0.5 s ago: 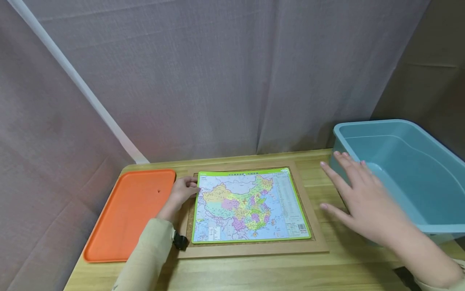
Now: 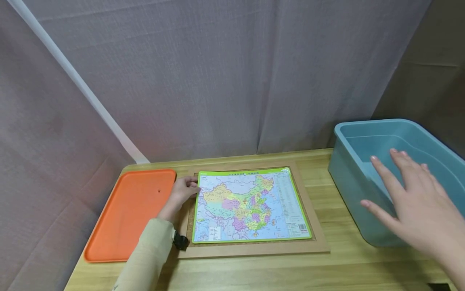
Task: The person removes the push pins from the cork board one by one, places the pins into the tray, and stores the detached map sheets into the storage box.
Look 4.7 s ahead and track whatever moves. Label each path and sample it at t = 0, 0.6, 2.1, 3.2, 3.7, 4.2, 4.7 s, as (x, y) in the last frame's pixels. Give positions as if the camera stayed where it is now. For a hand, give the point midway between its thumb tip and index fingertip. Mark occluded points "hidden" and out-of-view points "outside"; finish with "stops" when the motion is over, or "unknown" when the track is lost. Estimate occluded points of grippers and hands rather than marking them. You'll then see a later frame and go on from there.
right hand: (371, 178) (417, 187) (441, 205) (442, 208) (438, 193) (429, 193) (425, 208)

